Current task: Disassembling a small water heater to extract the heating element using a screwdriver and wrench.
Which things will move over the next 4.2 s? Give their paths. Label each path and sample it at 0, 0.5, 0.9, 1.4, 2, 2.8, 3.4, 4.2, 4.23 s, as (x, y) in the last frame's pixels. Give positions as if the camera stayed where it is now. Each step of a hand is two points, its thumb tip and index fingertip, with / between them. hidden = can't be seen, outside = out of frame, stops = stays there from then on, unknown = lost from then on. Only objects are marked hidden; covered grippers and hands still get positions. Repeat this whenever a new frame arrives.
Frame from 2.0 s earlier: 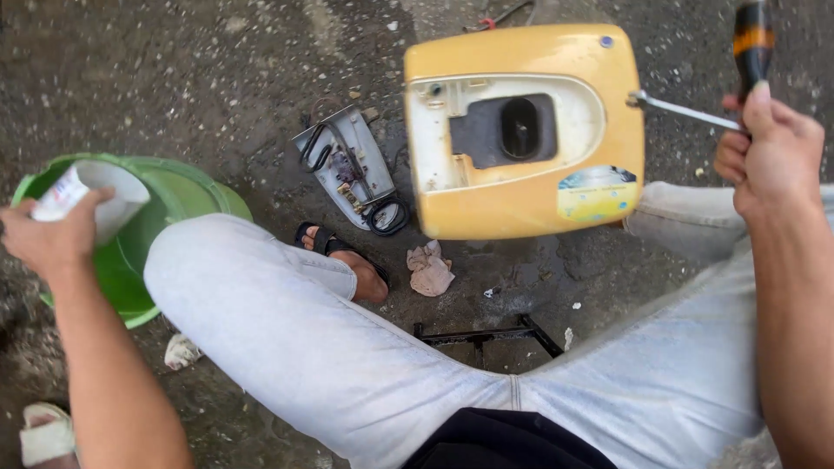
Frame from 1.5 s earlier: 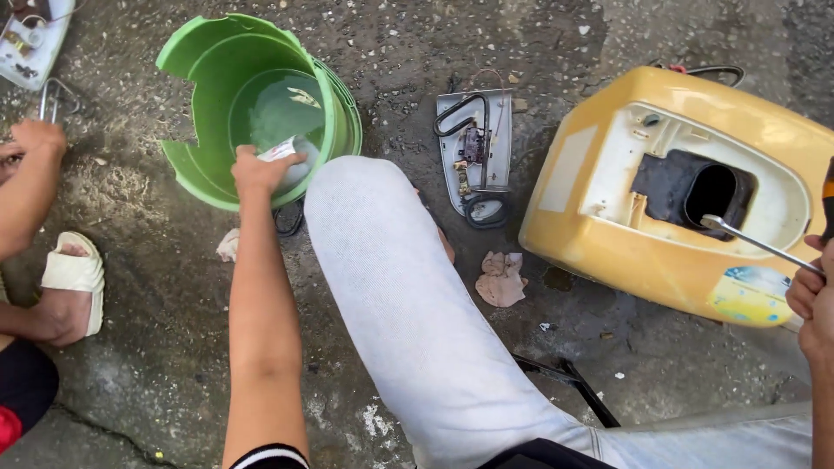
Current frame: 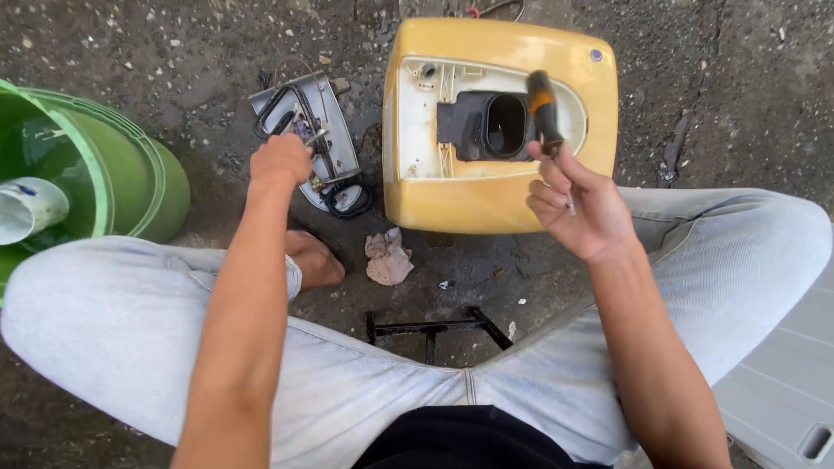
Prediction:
black and orange screwdriver: (547, 128) (497, 163) (410, 218) (367, 186) (402, 171) (436, 188) stops
small silver wrench: (314, 138) (346, 133) (374, 129) stops
left hand: (305, 147)/(294, 160) (354, 106)/(337, 85) (390, 184)/(378, 160) (330, 144)/(322, 129) (349, 135)/(355, 145) (385, 153)/(391, 173) (390, 164)/(393, 189) (388, 163)/(388, 185) (387, 161)/(387, 181)
right hand: (566, 143)/(535, 143) (494, 202)/(479, 204) (440, 243)/(428, 259) (446, 240)/(422, 231) (513, 195)/(509, 197) (522, 196)/(516, 196) (501, 196)/(501, 193) stops

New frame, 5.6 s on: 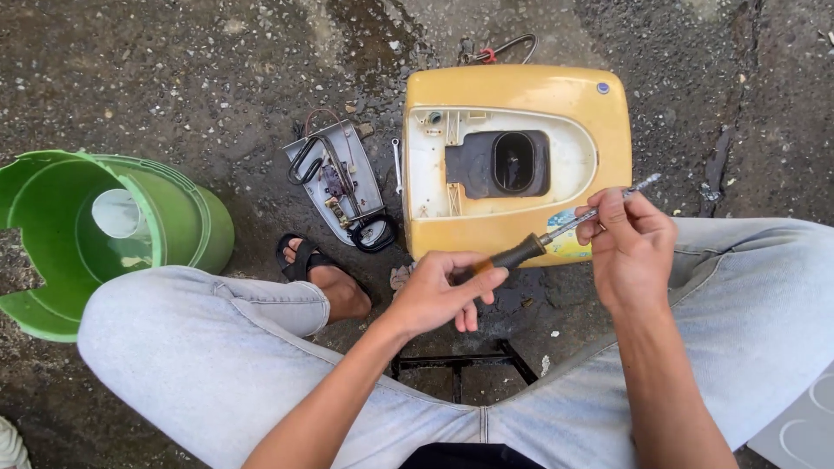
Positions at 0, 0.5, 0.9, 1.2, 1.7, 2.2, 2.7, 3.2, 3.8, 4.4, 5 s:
black and orange screwdriver: (524, 250) (515, 245) (517, 233) (560, 226) (552, 224) (564, 175) (532, 119) (521, 93) (531, 87) (534, 95) (533, 100)
left hand: (499, 274)/(499, 268) (498, 269)/(501, 278) (499, 273)/(495, 251) (477, 252)/(472, 219) (463, 255)/(471, 204) (462, 256)/(471, 208) (453, 247)/(469, 202) (450, 248)/(463, 203) (451, 249)/(469, 203) stops
right hand: (611, 189)/(596, 204) (533, 206)/(513, 202) (530, 215)/(500, 224) (572, 204)/(565, 212) (550, 237)/(563, 222) (576, 186)/(578, 172) (517, 100)/(529, 92) (492, 61)/(505, 68) (516, 60)/(522, 66) (523, 67)/(529, 73) (516, 67)/(531, 69)

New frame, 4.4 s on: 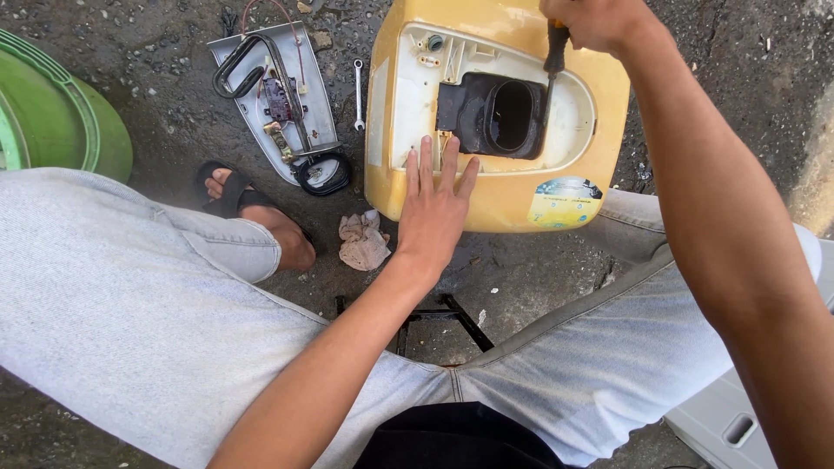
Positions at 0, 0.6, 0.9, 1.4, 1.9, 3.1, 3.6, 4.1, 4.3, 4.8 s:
black and orange screwdriver: (556, 55) (557, 59) (567, 43) (567, 48) (564, 40) (589, 88) (569, 86) (566, 98) (584, 124) (620, 132)
right hand: (555, 17)/(557, 27) (550, 15)/(564, 23) outside/(571, 14) (562, 6)/(570, 20) outside/(566, 16) (586, 70)/(605, 66) (550, 82)/(574, 74) (545, 92)/(565, 88) (579, 114)/(592, 103) (643, 116)/(649, 112)

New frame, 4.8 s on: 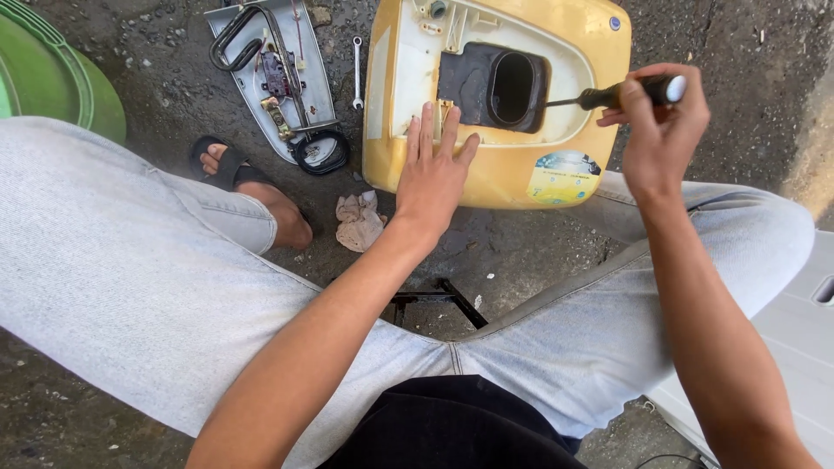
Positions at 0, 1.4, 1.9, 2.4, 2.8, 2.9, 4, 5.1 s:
black and orange screwdriver: (609, 96) (576, 69) (567, 54) (566, 51) (579, 42) (580, 34) (564, 68) (583, 50)
left hand: (437, 180)/(469, 137) (436, 177)/(468, 132) (439, 177)/(468, 134) (483, 193)/(470, 123) (484, 189)/(473, 119) (484, 188)/(472, 119) (484, 179)/(470, 115) (485, 177)/(474, 113)
right hand: (631, 79)/(636, 75) (572, 52)/(592, 44) (560, 38)/(577, 29) (535, 39)/(545, 48) (564, 25)/(562, 36) (568, 15)/(568, 25) (554, 54)/(553, 63) (561, 36)/(562, 52)

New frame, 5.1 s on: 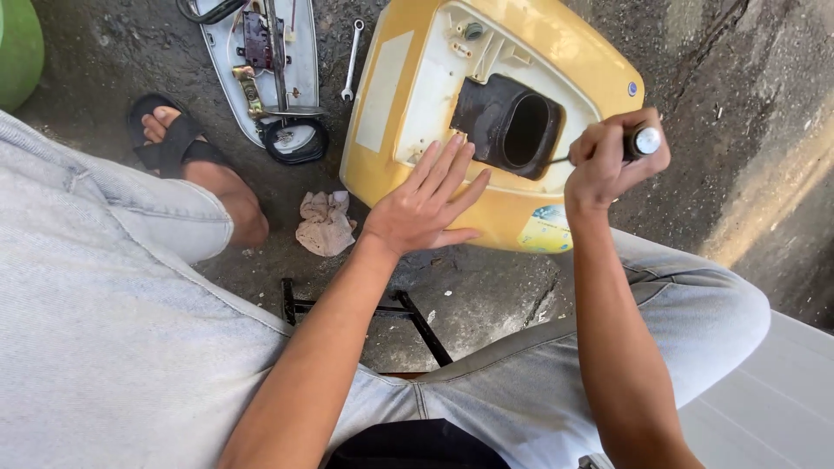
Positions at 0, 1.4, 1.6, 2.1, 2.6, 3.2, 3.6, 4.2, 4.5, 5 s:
black and orange screwdriver: (622, 147) (586, 164) (616, 159) (568, 129) (545, 130) (539, 114) (595, 107) (599, 100) (544, 85) (654, 193)
left hand: (481, 233)/(493, 168) (489, 233)/(494, 174) (481, 228)/(486, 173) (476, 232)/(477, 177) (475, 228)/(475, 176) (476, 219)/(474, 172) (477, 219)/(474, 173) (477, 222)/(473, 169) (475, 223)/(474, 168) (487, 178)/(474, 161)
right hand: (604, 124)/(600, 140) (566, 143)/(564, 154) (587, 144)/(585, 154) (545, 113)/(543, 118) (530, 125)/(536, 123) (525, 116)/(531, 113) (567, 101)/(573, 107) (573, 93)/(577, 93) (515, 82)/(521, 87) (663, 177)/(676, 181)

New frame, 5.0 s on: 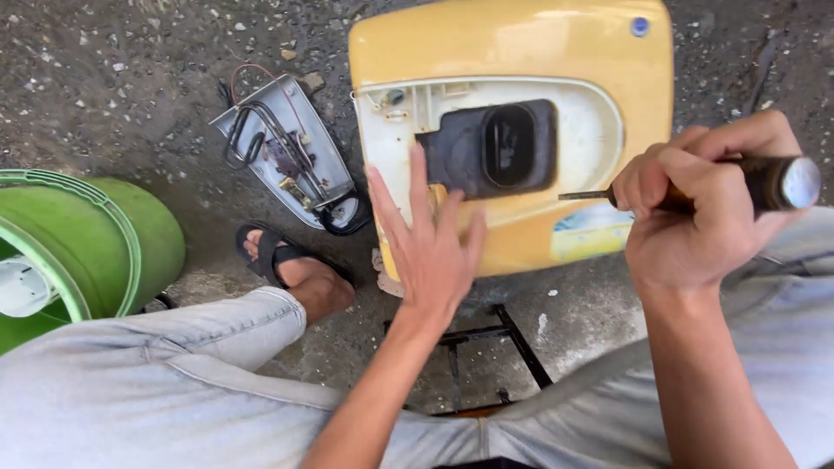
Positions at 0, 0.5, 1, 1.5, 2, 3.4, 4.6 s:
black and orange screwdriver: (678, 190) (795, 269) outside (737, 254) (609, 229) (371, 6) (371, 96)
left hand: (481, 211)/(462, 197) (482, 157)/(460, 164) (437, 142)/(425, 151) (301, 198)/(297, 190) (295, 174)/(267, 105) (418, 238)/(418, 167) (404, 204)/(391, 197)
right hand: (692, 158)/(708, 165) outside outside (820, 206)/(813, 228) (654, 161)/(632, 169) outside (334, 118)/(344, 115)

